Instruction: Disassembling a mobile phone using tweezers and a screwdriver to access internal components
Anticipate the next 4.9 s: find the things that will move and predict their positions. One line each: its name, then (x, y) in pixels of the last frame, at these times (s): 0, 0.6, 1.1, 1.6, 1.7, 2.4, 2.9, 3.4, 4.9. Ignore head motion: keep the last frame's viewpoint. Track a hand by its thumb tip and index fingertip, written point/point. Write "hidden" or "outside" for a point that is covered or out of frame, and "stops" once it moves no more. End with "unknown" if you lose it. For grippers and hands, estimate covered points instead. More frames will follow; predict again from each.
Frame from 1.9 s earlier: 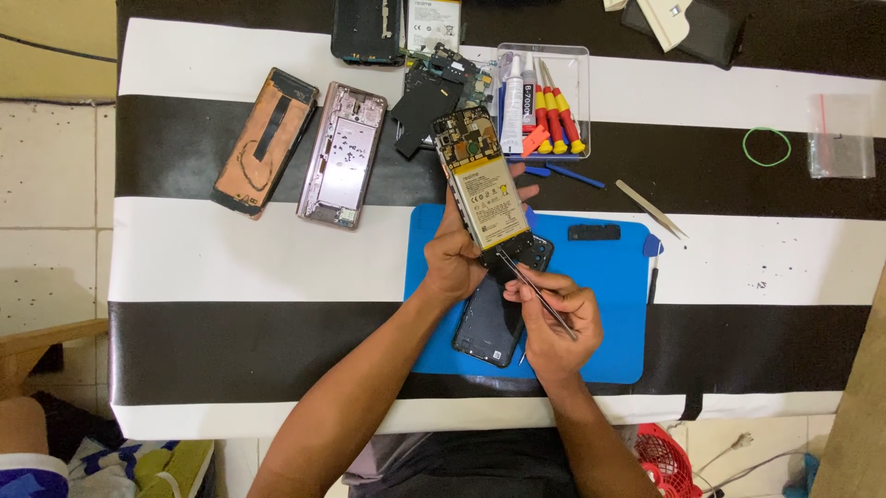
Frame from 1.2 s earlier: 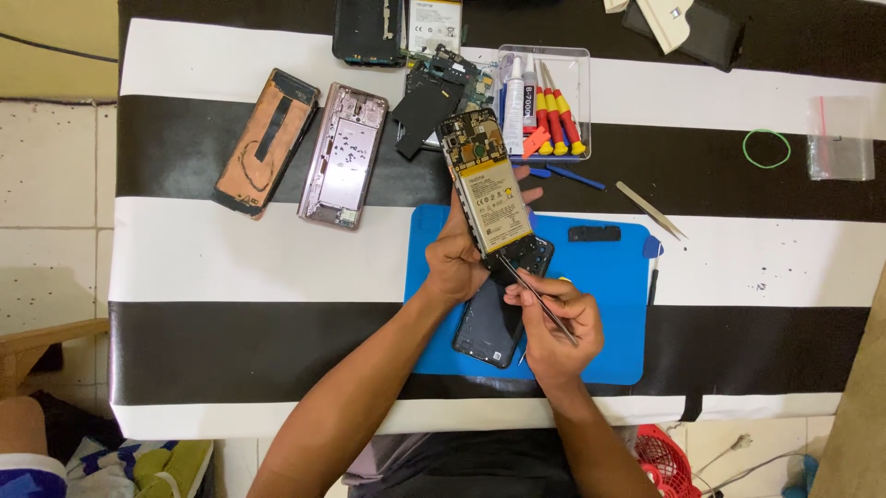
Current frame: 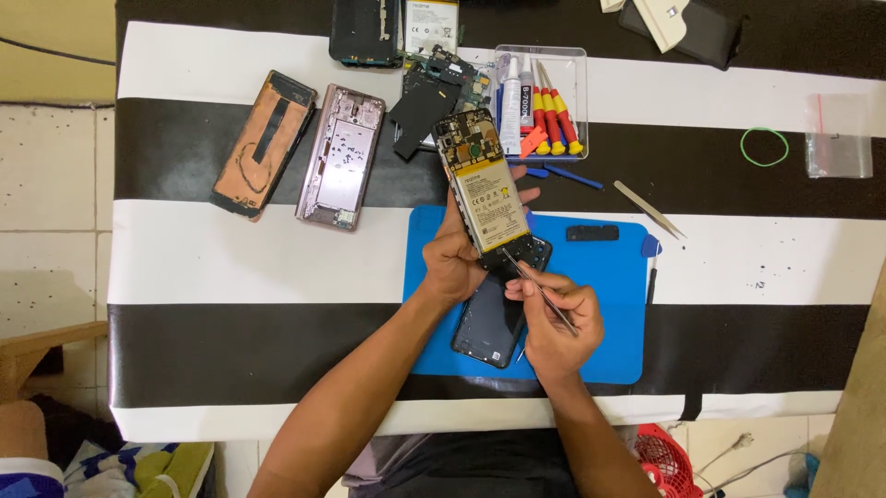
opened phone with exposed battery: (485, 192) (474, 180) stops
metal tweezers: (540, 292) (541, 342) (533, 320) (526, 333) stops
left hand: (478, 254)/(479, 156) (475, 243)/(473, 150) (471, 240)/(459, 147) stops
right hand: (530, 284)/(543, 304) (522, 337)/(536, 342) (510, 313)/(528, 323) (501, 321)/(516, 333) stops

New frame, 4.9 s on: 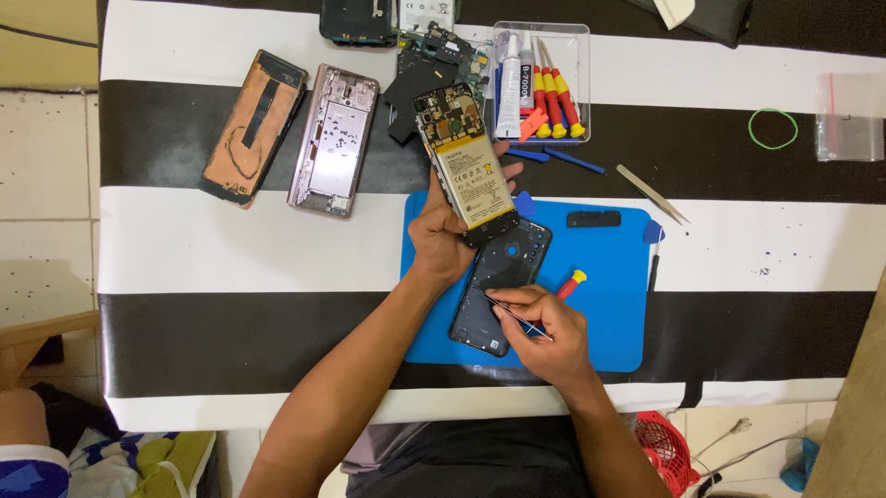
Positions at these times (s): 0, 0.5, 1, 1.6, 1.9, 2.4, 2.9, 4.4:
metal tweezers: (521, 320) (520, 321) (530, 315) (535, 292) (523, 299) (521, 296) (525, 301) (546, 262)
left hand: (467, 232)/(462, 133) (467, 231)/(460, 133) (468, 228)/(459, 131) (465, 230)/(464, 134) (466, 228)/(462, 134) (466, 226)/(462, 133) (466, 227)/(460, 133) (485, 251)/(467, 133)
right hand: (495, 306)/(510, 317) (493, 310)/(509, 320) (509, 298)/(522, 313) (517, 282)/(532, 295) (503, 288)/(519, 301) (504, 287)/(518, 301) (504, 286)/(518, 299) (534, 256)/(554, 262)

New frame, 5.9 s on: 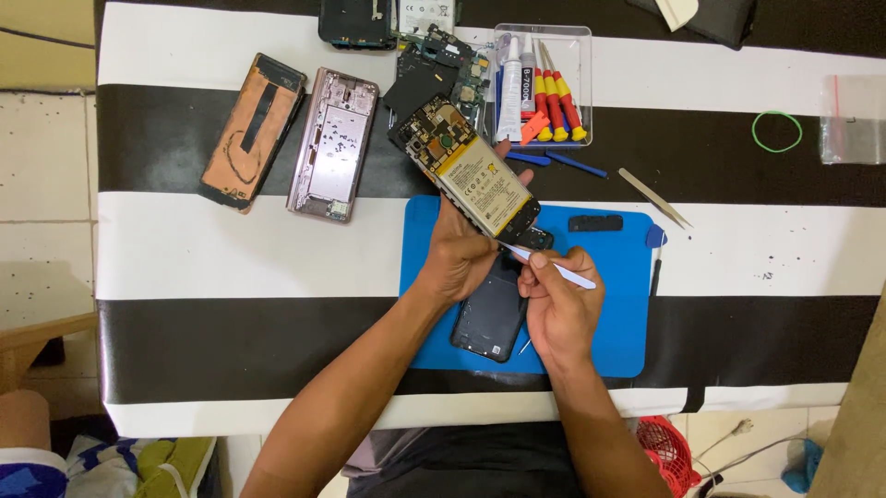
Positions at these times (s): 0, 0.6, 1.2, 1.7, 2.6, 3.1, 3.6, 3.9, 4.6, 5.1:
opened phone with exposed battery: (468, 173) (466, 174) (486, 177) (484, 176) (472, 170) (470, 171) (476, 178) (470, 184) (471, 188) (465, 184)
metal tweezers: (548, 267) (583, 266) (661, 283) (622, 274) (611, 270) stops
red and yellow screwdriver: (526, 346) (526, 346) (526, 346) (526, 346) (614, 258) (574, 222) (546, 218) (541, 219) (539, 224) (535, 240)
left hand: (497, 250)/(468, 140) (498, 247)/(474, 148) (506, 256)/(488, 145) (490, 257)/(484, 142) (502, 235)/(475, 140) (488, 209)/(472, 143) (450, 170)/(491, 150) (430, 170)/(505, 166) (428, 170)/(509, 178) (422, 168)/(504, 174)
right hand: (535, 258)/(555, 266) (572, 262)/(591, 270) (640, 280)/(690, 236) (604, 271)/(652, 227) (683, 251)/(655, 240) (592, 221)/(638, 178) (577, 207)/(603, 176) (570, 208)/(597, 180) (561, 216)/(593, 188) (543, 240)/(596, 212)

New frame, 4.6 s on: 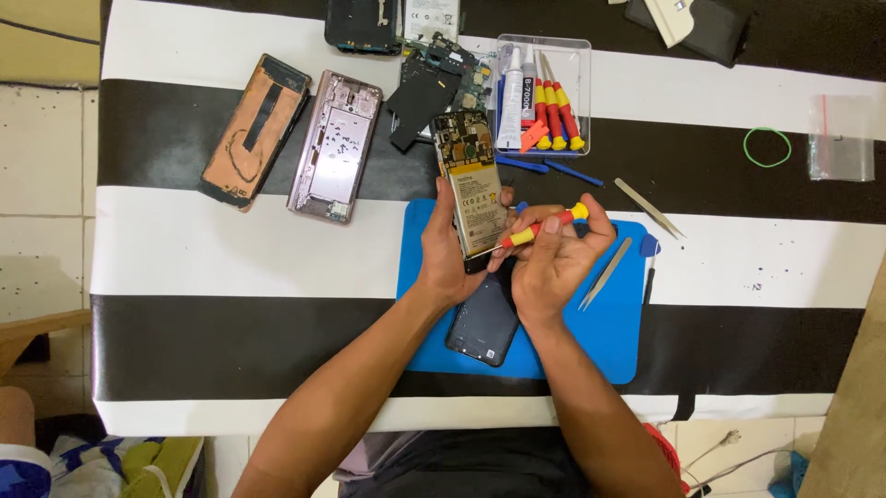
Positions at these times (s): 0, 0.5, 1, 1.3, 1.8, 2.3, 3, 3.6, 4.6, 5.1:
red and yellow screwdriver: (537, 230) (533, 244) (529, 262) (530, 253) (537, 246) (536, 242) (531, 243) (600, 227) (537, 237) (537, 234)
left hand: (428, 174)/(508, 184) (423, 171)/(503, 180) (426, 178)/(496, 166) (432, 182)/(493, 164) (422, 170)/(502, 172) (425, 170)/(502, 176) (436, 177)/(504, 176) (443, 188)/(515, 172) (435, 180)/(514, 193) (438, 181)/(516, 191)
right hand: (558, 222)/(590, 196) (540, 245)/(592, 219) (501, 276)/(582, 257) (506, 268)/(590, 242) (504, 264)/(585, 236) (507, 264)/(587, 220) (502, 273)/(586, 237) (605, 225)/(646, 184) (533, 257)/(610, 228) (540, 251)/(612, 218)

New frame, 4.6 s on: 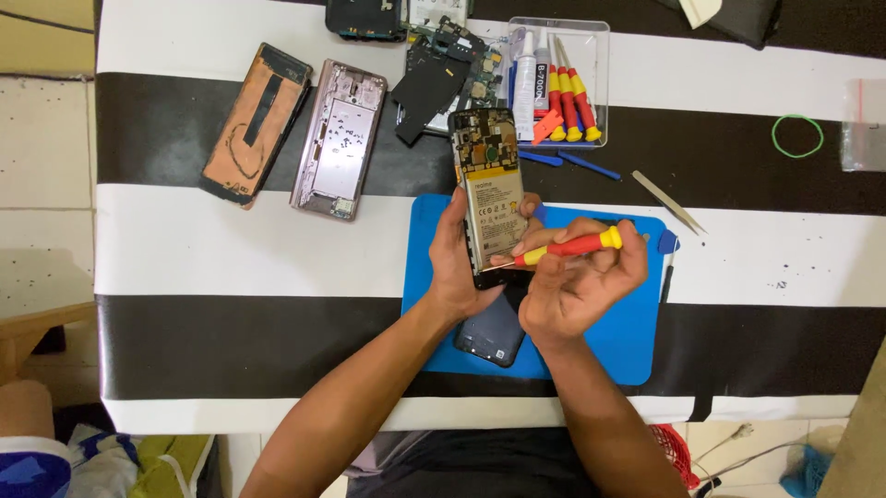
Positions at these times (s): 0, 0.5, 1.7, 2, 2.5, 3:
left hand: (445, 175)/(528, 188) (448, 176)/(531, 187) (445, 168)/(517, 178) (446, 170)/(518, 182) (447, 161)/(521, 172) (445, 170)/(517, 173)
right hand: (547, 257)/(632, 227) (555, 250)/(634, 215) (528, 271)/(610, 239) (532, 264)/(612, 229) (528, 262)/(612, 231) (526, 266)/(612, 241)

